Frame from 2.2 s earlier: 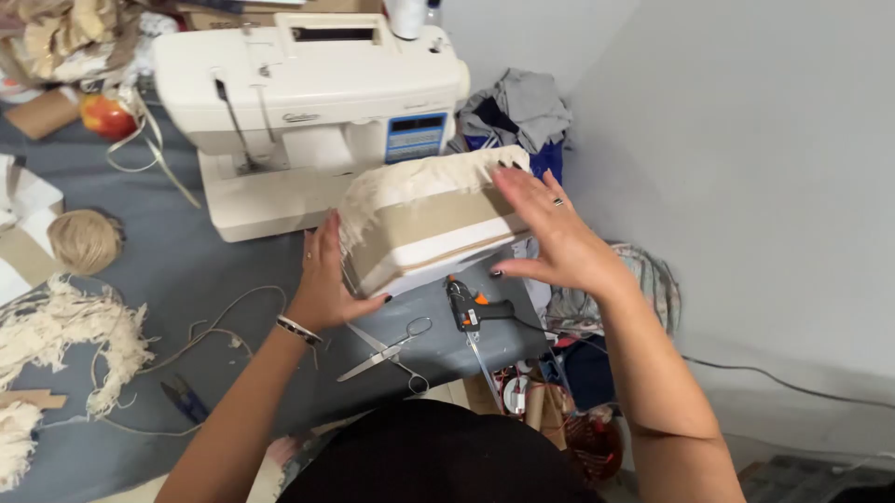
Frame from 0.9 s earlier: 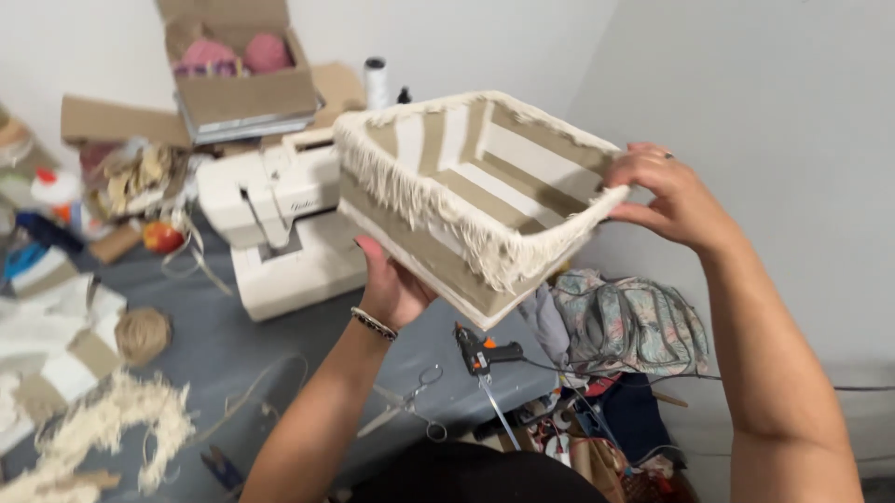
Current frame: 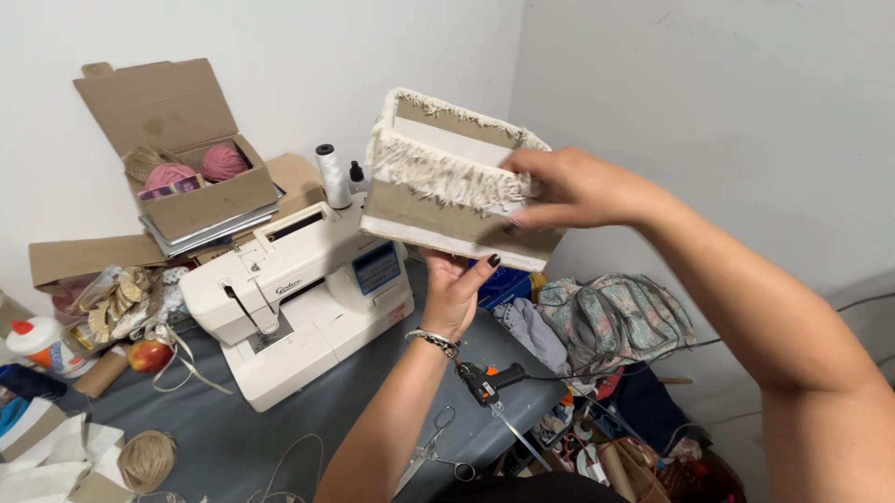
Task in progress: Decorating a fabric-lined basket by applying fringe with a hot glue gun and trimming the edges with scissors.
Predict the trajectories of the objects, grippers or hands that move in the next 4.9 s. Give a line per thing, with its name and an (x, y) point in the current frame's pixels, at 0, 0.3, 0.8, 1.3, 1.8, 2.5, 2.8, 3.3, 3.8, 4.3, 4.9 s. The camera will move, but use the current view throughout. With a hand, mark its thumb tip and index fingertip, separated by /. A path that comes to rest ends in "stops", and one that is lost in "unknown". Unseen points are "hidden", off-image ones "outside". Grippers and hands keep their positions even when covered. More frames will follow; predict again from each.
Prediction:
striped fabric-lined basket with fringe: (461, 184) (470, 188) (470, 321) (417, 393) (416, 382) (441, 338) (470, 343) (347, 356) (351, 398) (346, 407) (365, 356)
left hand: (496, 263)/(443, 225) (489, 260)/(429, 227) (422, 385)/(371, 281) (407, 478)/(324, 395) (406, 466)/(321, 387) (473, 384)/(394, 289) (410, 379)/(395, 374) (366, 443)/(354, 448) (345, 492)/(346, 495) (302, 501)/(285, 481) (284, 499)/(274, 441)
right hand: (510, 226)/(502, 186) (505, 224)/(501, 185) (505, 315)/(488, 294) (472, 368)/(463, 359) (465, 365)/(464, 364) (463, 291)/(464, 285) (499, 271)/(506, 262) (438, 374)/(418, 360) (428, 430)/(426, 426) (428, 358)/(425, 327) (485, 334)/(477, 302)

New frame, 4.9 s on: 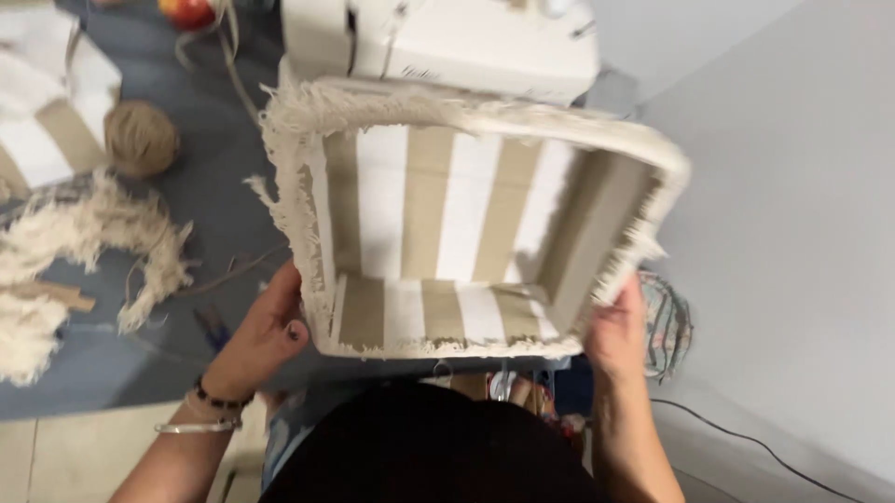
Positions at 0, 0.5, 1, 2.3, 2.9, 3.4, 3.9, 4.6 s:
striped fabric-lined basket with fringe: (461, 224) (891, 172) outside outside outside outside (630, 283) (407, 278)
left hand: (303, 320)/(312, 236) outside (708, 188)/(740, 200) (696, 150)/(821, 190) (661, 143)/(746, 210) (569, 166)/(663, 200) (434, 221)/(490, 184) (246, 282)/(296, 274)
right hand: (585, 294)/(607, 258) (843, 402)/outside outside unknown

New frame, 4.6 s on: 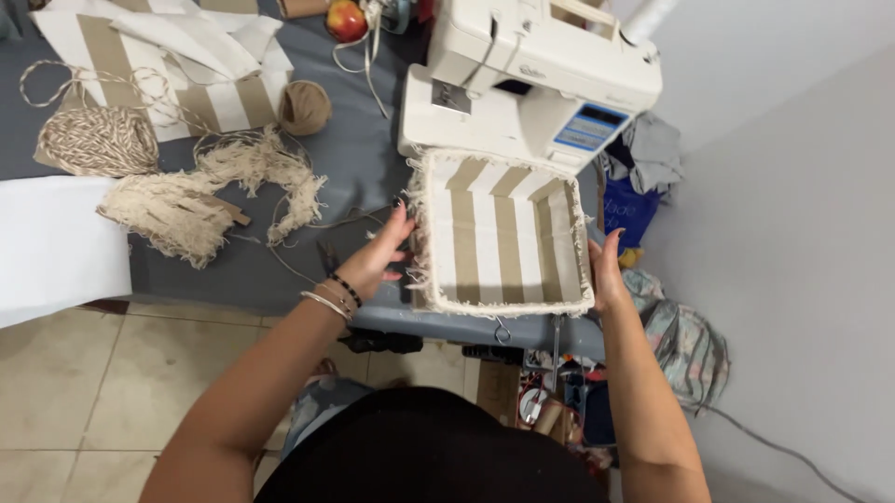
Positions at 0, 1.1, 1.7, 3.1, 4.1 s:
striped fabric-lined basket with fringe: (501, 235) (486, 210) (467, 211) (446, 204) (474, 221)
left hand: (398, 200)/(411, 222) (412, 178)/(418, 196) (417, 208)/(422, 191) (395, 190)/(400, 190) (400, 225)/(402, 220)
right hand: (621, 226)/(568, 232) (587, 202)/(552, 209) (423, 218)/(433, 183) (403, 180)/(407, 154) (434, 226)/(447, 201)

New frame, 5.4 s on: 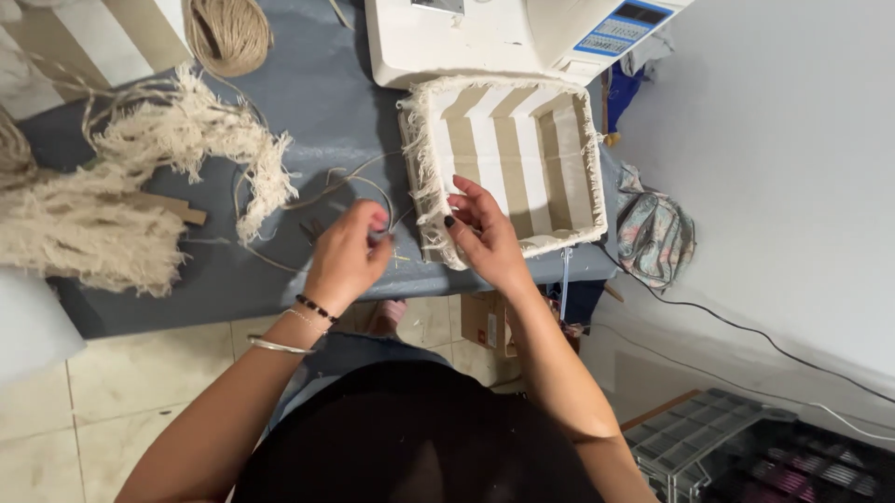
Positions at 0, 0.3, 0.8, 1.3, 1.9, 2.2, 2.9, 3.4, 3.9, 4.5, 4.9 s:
striped fabric-lined basket with fringe: (503, 168) (514, 176) (537, 204) (550, 199) (565, 203) (594, 224) (553, 183) (551, 175) (548, 179) (548, 185) (554, 188)
left hand: (387, 241)/(386, 219) (409, 263)/(411, 252) (438, 278)/(437, 266) (450, 283)/(442, 289) (482, 267)/(475, 278) (464, 306)/(457, 305) (489, 259)/(485, 255) (474, 259)/(484, 247) (496, 258)/(499, 244) (510, 251)/(511, 242) (523, 261)/(531, 239)
right hand: (450, 223)/(459, 180) (448, 223)/(453, 184) (485, 285)/(478, 247) (493, 270)/(479, 251) (538, 266)/(538, 247) (553, 280)/(558, 272) (478, 298)/(474, 295) (500, 285)/(496, 276) (521, 284)/(521, 273) (536, 266)/(532, 251) (538, 269)/(536, 258)

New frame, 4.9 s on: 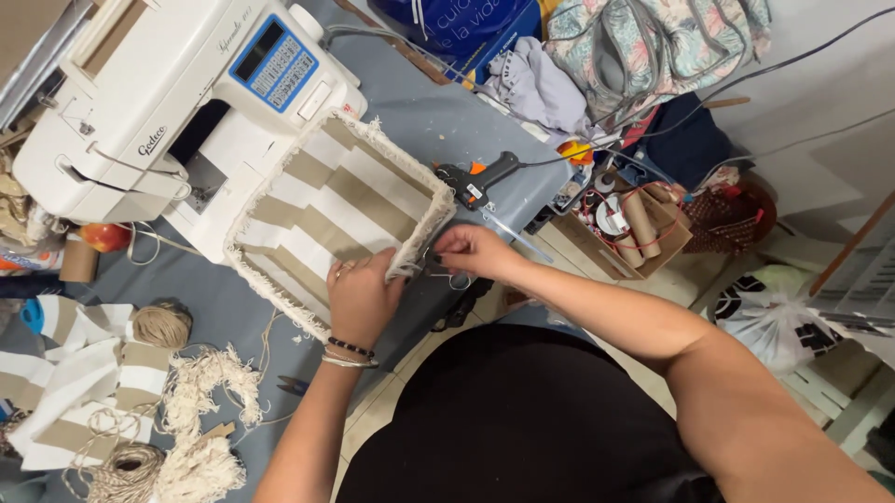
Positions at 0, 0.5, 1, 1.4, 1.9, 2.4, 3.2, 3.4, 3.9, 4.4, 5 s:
striped fabric-lined basket with fringe: (340, 221) (344, 219) (345, 208) (351, 195) (345, 196) (342, 223) (359, 205) (360, 202) (364, 200) (367, 187) (366, 185)
left hand: (400, 279)/(393, 256) (417, 245)/(418, 225) (433, 212)/(435, 200) (441, 207)/(434, 198) (439, 208)/(433, 206) (449, 268)/(444, 260) (391, 172)/(382, 170) (399, 150)/(401, 136) (397, 160)/(403, 155) (391, 161)/(389, 161) (390, 150)/(382, 132)
right hand: (440, 260)/(436, 250) (443, 231)/(440, 225) (443, 214)/(448, 183) (478, 197)/(474, 193) (472, 196)/(470, 192) (442, 240)/(438, 224) (434, 139)/(417, 122) (406, 157)/(400, 144) (406, 160)/(400, 161) (412, 146)/(401, 133) (399, 147)/(392, 139)

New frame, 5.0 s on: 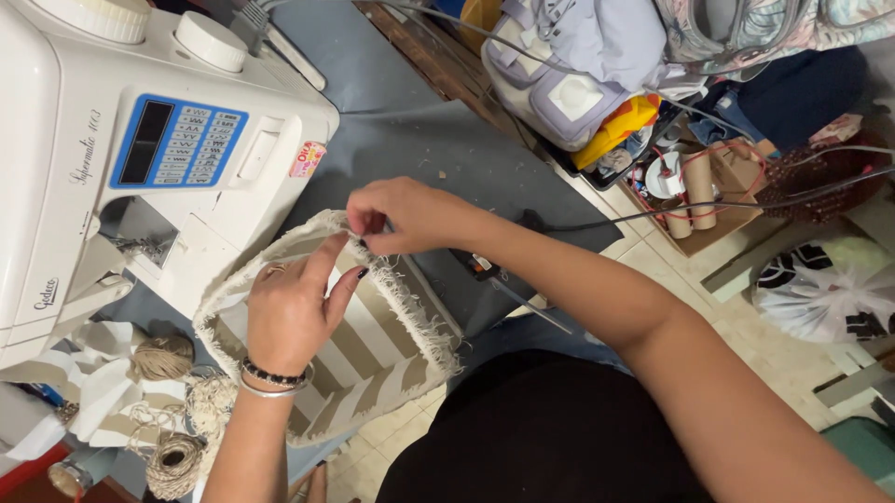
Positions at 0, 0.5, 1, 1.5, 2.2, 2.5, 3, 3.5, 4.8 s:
striped fabric-lined basket with fringe: (327, 324) (323, 328) (304, 339) (266, 416) (315, 438) (338, 394) (340, 342) stops
silver metal scissors: (448, 349) (448, 349) (448, 349) (448, 349) (548, 346) (625, 371) (558, 500) (506, 439) (460, 396)
left hand: (358, 264)/(345, 237) (361, 271)/(361, 243) (439, 420)/(414, 369) outside/(346, 488) outside (307, 465)/(310, 463) outside (422, 438)/(408, 422) (416, 430)/(419, 427)
right hand: (372, 245)/(362, 233) (399, 183)/(416, 171) (530, 280)/(532, 273) (460, 361)/(416, 326) (610, 376)/(583, 346) (629, 443)/(642, 379) outside (539, 495)/(535, 450) (488, 435)/(489, 406)

